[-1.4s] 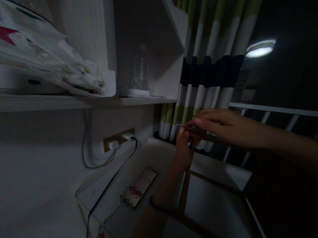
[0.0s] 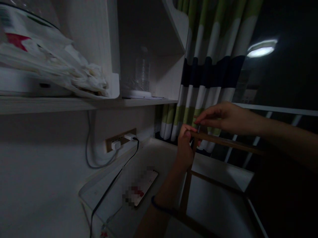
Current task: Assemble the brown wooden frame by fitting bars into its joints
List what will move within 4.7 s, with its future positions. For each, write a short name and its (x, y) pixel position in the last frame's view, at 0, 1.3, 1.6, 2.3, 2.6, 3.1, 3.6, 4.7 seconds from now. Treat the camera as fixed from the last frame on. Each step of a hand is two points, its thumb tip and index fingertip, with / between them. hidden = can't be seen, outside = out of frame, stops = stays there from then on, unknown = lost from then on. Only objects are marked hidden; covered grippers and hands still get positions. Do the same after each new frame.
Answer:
small metal hex key: (200, 126) (202, 125) (200, 122) (190, 125) (188, 126) (208, 129) (200, 124) (200, 127)
right hand: (201, 124)/(195, 127) (210, 124)/(200, 120) (202, 115)/(197, 113) (190, 123)/(183, 122) (198, 129)/(187, 129) (215, 131)/(215, 139) (202, 119)/(204, 130) (213, 130)/(201, 129)

